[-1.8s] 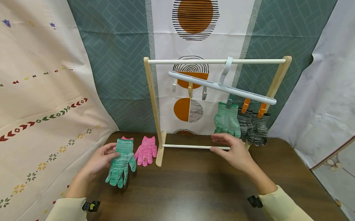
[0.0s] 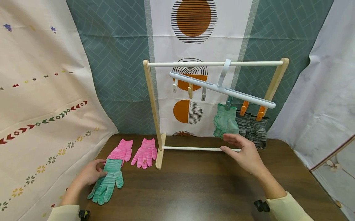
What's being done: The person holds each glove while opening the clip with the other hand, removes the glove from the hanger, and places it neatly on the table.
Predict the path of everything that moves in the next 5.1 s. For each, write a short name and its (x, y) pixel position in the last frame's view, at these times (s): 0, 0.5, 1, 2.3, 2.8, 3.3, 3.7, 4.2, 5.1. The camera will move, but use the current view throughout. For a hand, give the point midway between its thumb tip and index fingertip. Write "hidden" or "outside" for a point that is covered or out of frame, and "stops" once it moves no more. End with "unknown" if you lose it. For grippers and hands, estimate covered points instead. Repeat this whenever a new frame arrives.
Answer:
green knit glove: (226, 121) (226, 121) (226, 121) (226, 121) (226, 121) (226, 121) (226, 121) (226, 121) (208, 130)
left hand: (104, 167) (104, 165) (112, 159) (144, 151) (160, 148) (175, 143) (182, 140) (190, 133) (203, 120)
right hand: (221, 142) (224, 140) (227, 137) (232, 123) (231, 120) (229, 113) (228, 108) (228, 101) (223, 102)

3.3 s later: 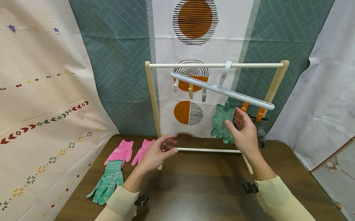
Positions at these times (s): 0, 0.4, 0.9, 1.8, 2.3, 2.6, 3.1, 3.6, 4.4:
green knit glove: (223, 123) (223, 123) (223, 123) (212, 130) (216, 130) (217, 132) (218, 133) (214, 134) (205, 138)
left hand: (176, 144) (182, 140) (191, 134) (204, 121) (211, 121) (212, 122) (212, 122) (209, 124) (200, 127)
right hand: (230, 114) (228, 109) (228, 102) (224, 103) (225, 103) (225, 103) (227, 102) (228, 102) (230, 102)

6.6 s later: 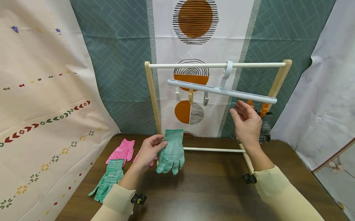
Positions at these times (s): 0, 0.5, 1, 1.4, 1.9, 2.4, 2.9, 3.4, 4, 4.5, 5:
green knit glove: (171, 151) (161, 155) (152, 158) (147, 161) (144, 165) (140, 168) (140, 169) (140, 170) (142, 172) stops
left hand: (165, 141) (156, 145) (150, 148) (146, 151) (143, 154) (141, 160) (138, 164) (137, 166) (134, 165) (135, 162) (143, 156)
right hand: (233, 105) (232, 109) (230, 114) (226, 120) (222, 129) (221, 134) (222, 138) (223, 141) (228, 142) (236, 138) (243, 132)

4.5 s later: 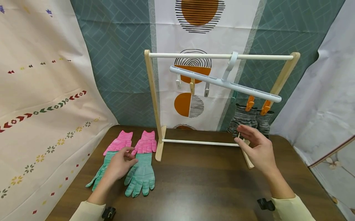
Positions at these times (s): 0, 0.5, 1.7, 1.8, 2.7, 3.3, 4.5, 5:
gray and black knit glove: (242, 119) (242, 119) (242, 119) (242, 119) (242, 119) (242, 119) (241, 133) (240, 132)
left hand: (134, 155) (141, 149) (171, 143) (173, 143) (188, 139) (193, 138) (217, 122) (228, 119)
right hand: (237, 133) (245, 128) (253, 117) (253, 117) (246, 110) (243, 105) stops

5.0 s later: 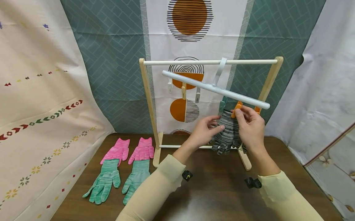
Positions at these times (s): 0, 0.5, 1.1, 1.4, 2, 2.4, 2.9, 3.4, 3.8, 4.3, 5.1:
gray and black knit glove: (227, 132) (227, 133) (226, 134) (223, 137) (214, 140) (205, 144) (197, 146) (189, 149) (184, 152) (179, 157) (173, 164)
left hand: (222, 121) (222, 122) (222, 123) (220, 126) (210, 130) (201, 133) (193, 136) (185, 138) (179, 140) (174, 145) (168, 152)
right hand: (236, 107) (238, 105) (238, 104) (239, 103) (240, 103) (240, 104) (241, 104) (242, 105) (243, 107) (243, 110) (243, 114)

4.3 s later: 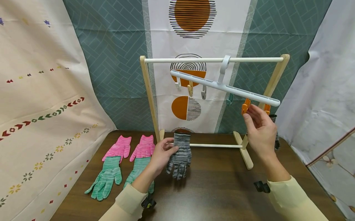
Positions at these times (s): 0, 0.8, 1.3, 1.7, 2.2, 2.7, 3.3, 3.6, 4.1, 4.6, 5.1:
gray and black knit glove: (180, 155) (174, 163) (172, 167) (171, 169) (170, 172) (169, 173) stops
left hand: (175, 143) (169, 151) (167, 154) (167, 156) (167, 160) (164, 162) (163, 161) (163, 161) (162, 158) (164, 155) (168, 152)
right hand: (246, 109) (245, 113) (246, 117) (242, 121) (234, 129) (232, 137) (239, 139) (243, 140) (252, 137) (267, 129) (275, 121)

